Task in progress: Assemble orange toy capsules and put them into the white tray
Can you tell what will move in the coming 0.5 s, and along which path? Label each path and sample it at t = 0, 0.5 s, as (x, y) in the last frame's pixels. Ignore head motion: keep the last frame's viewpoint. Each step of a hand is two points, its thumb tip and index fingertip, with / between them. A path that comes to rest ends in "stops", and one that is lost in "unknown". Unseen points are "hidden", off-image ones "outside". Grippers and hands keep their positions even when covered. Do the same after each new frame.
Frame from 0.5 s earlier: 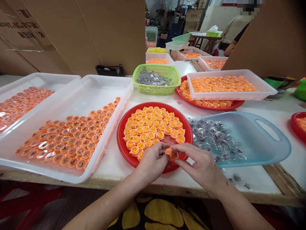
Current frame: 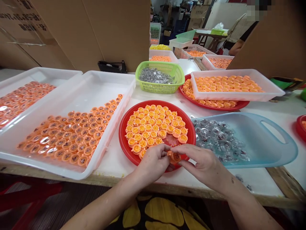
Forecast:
left hand: (171, 159)/(177, 154) (178, 156)/(174, 151)

